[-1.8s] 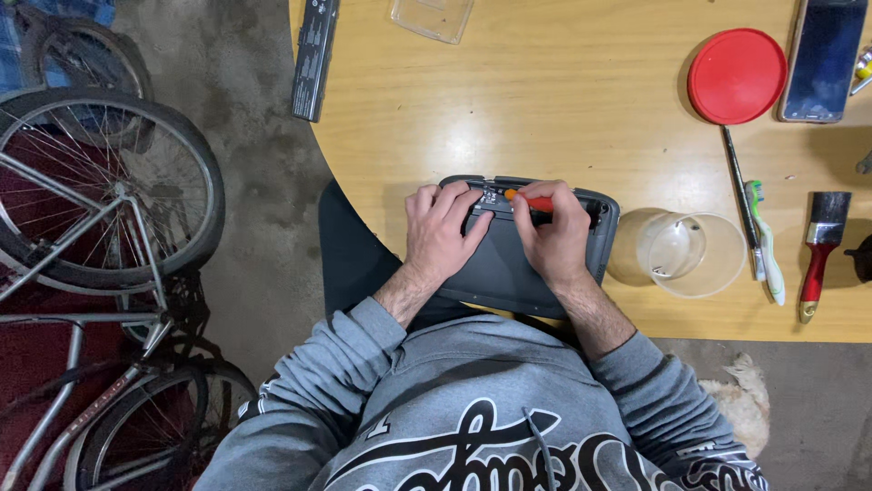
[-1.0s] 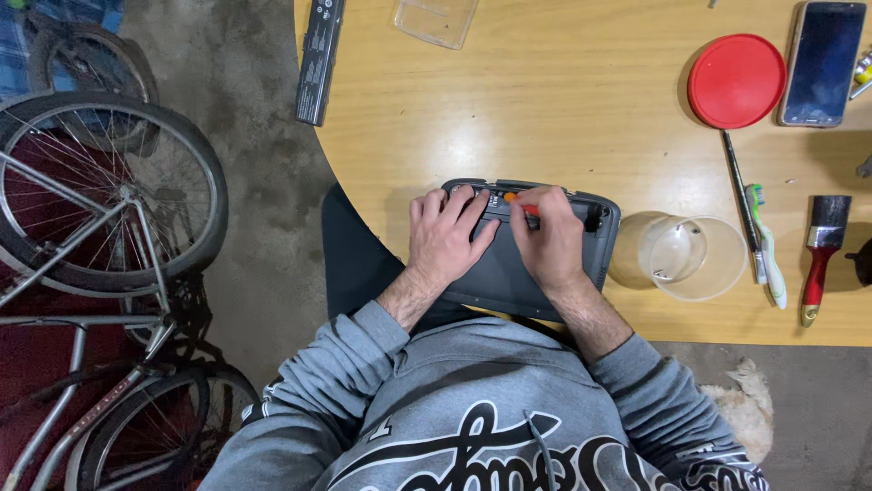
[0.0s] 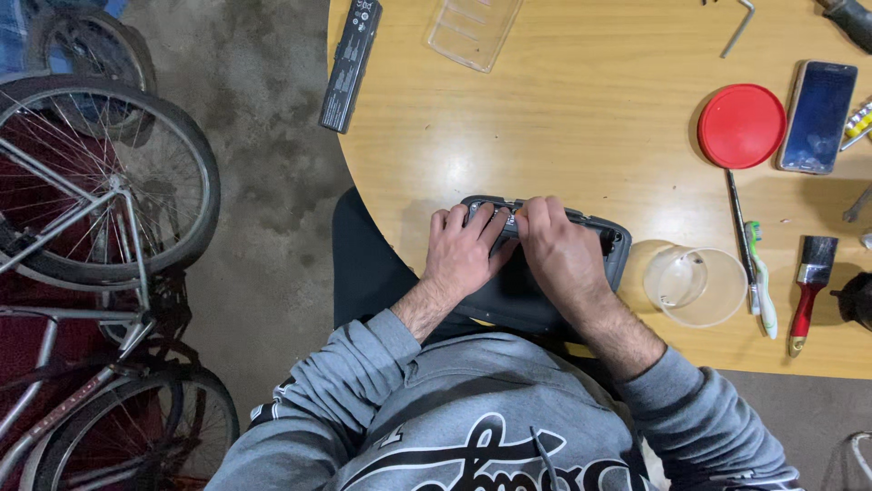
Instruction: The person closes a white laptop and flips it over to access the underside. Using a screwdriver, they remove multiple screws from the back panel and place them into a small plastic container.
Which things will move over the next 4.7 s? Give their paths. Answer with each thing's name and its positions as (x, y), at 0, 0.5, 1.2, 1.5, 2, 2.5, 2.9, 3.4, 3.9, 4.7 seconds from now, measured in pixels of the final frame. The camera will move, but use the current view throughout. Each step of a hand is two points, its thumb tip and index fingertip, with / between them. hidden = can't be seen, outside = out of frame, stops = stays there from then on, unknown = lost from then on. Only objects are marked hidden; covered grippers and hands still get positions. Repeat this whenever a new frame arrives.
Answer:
right hand: (517, 218)/(529, 216) (520, 227)/(546, 227) (522, 202)/(543, 214) (525, 217)/(540, 209) (525, 208)/(547, 215) (529, 224)/(539, 218) (527, 216)/(537, 211) stops

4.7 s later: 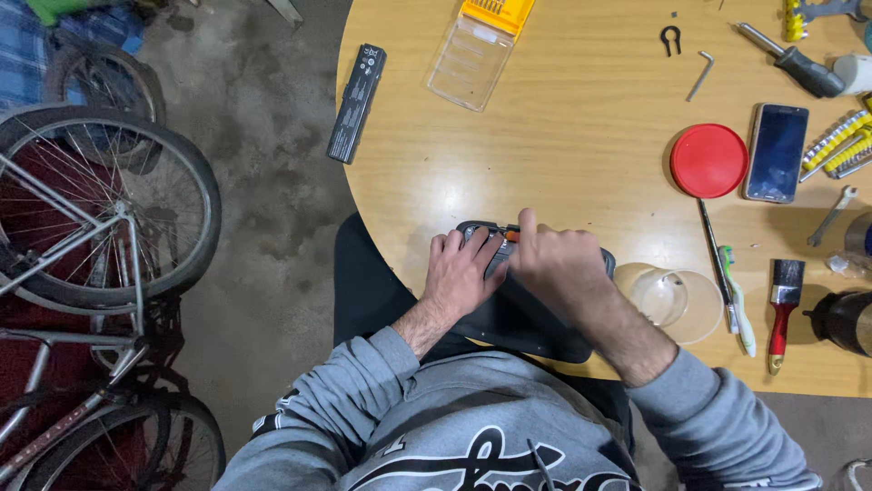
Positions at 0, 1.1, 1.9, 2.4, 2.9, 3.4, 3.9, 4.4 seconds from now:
red and orange screwdriver: (514, 236) (557, 295) (715, 367) (695, 340) (695, 340) (644, 314) (602, 277) (600, 274)
small laptop with dark gray underside: (520, 291) (521, 286) (535, 285) (535, 279) (533, 282) (524, 285) stops
left hand: (508, 264)/(501, 237) (502, 261)/(504, 237) (560, 304)/(574, 277) (561, 304)/(573, 274) (561, 303)/(569, 271) (558, 307)/(561, 272) (555, 298)/(554, 263) (557, 298)/(562, 255)
right hand: (521, 243)/(527, 234) (553, 303)/(563, 289) (719, 366)/(723, 364) (681, 332)/(694, 333) (682, 331)/(693, 333) (633, 304)/(645, 307) (592, 268)/(604, 270) (589, 265)/(602, 269)

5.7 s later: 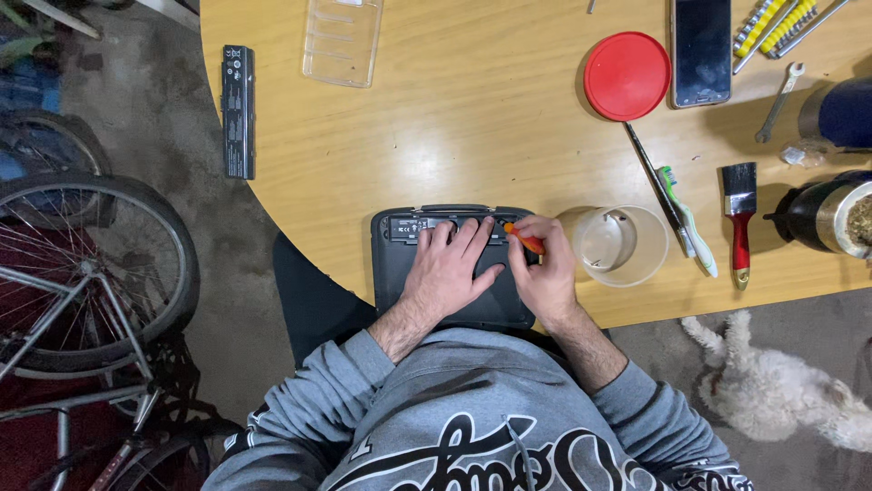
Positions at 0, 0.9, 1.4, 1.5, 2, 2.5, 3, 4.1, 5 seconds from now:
red and orange screwdriver: (525, 239) (510, 229) (502, 224) stops

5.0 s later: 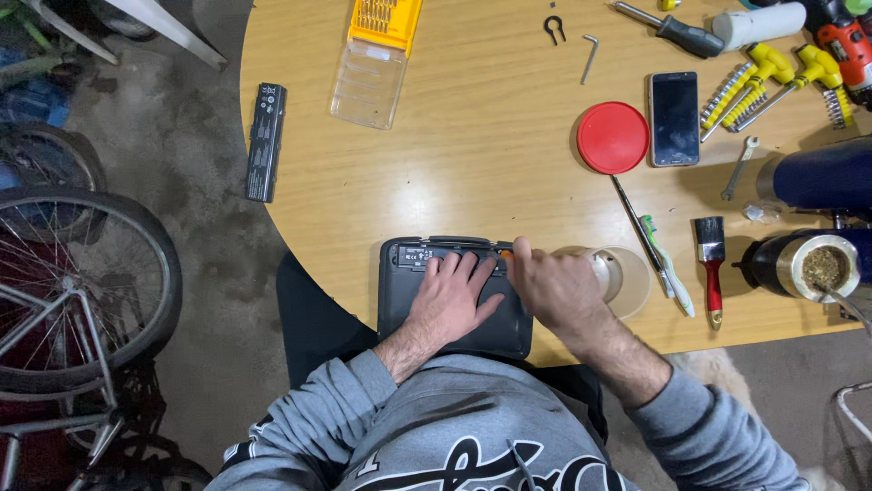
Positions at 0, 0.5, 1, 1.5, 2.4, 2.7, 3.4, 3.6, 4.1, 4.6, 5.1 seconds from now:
red and orange screwdriver: (507, 254) (533, 291) (585, 354) (633, 313) (631, 311) (548, 281) (506, 256) stops
left hand: (499, 299)/(493, 262) (498, 300)/(493, 252) (495, 301)/(491, 255) (501, 298)/(495, 256) (495, 286)/(493, 269) (460, 279)/(455, 267) (466, 276)/(456, 259) (465, 274)/(457, 257) (467, 275)/(459, 252) stops
right hand: (513, 263)/(525, 262) (527, 293)/(540, 291) (580, 352)/(576, 346) (624, 310)/(638, 306) (630, 308)/(642, 303) (547, 277)/(551, 273) (494, 248)/(507, 248) stops

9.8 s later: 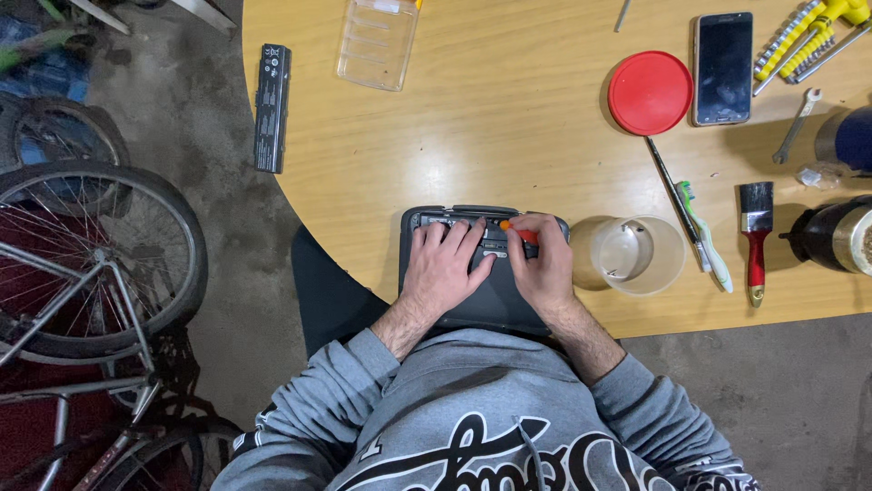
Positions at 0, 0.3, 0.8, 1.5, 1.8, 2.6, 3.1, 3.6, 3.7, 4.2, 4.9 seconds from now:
red and orange screwdriver: (522, 232) (521, 232) (518, 229) hidden hidden hidden (492, 224) (491, 222) (491, 221) (490, 219) (487, 215)
right hand: (511, 229)/(515, 228) (511, 229)/(515, 228) (511, 228)/(513, 224) (495, 216)/(505, 222) (483, 218)/(509, 227) (487, 221)/(510, 228) (494, 224)/(515, 231) (491, 230)/(495, 229) (483, 229)/(498, 223) (482, 223)/(499, 216) (485, 221)/(484, 215)

